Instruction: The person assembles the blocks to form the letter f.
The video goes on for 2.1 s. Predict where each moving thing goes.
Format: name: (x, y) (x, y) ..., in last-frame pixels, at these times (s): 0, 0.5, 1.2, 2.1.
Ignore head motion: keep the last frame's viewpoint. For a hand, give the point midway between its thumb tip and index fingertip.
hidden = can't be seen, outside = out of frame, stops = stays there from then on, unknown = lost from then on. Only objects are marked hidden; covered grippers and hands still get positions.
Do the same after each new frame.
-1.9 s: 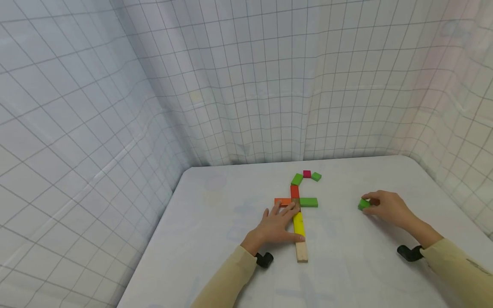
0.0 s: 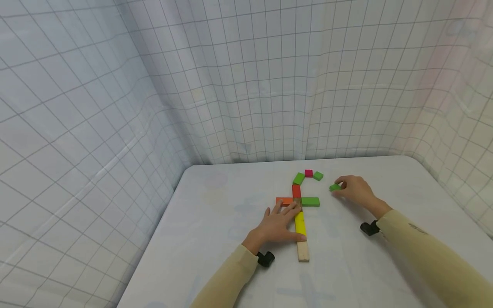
small green block: (335, 187) (330, 184) (326, 182) (325, 181)
right hand: (326, 189) (320, 186) (317, 184) (315, 183)

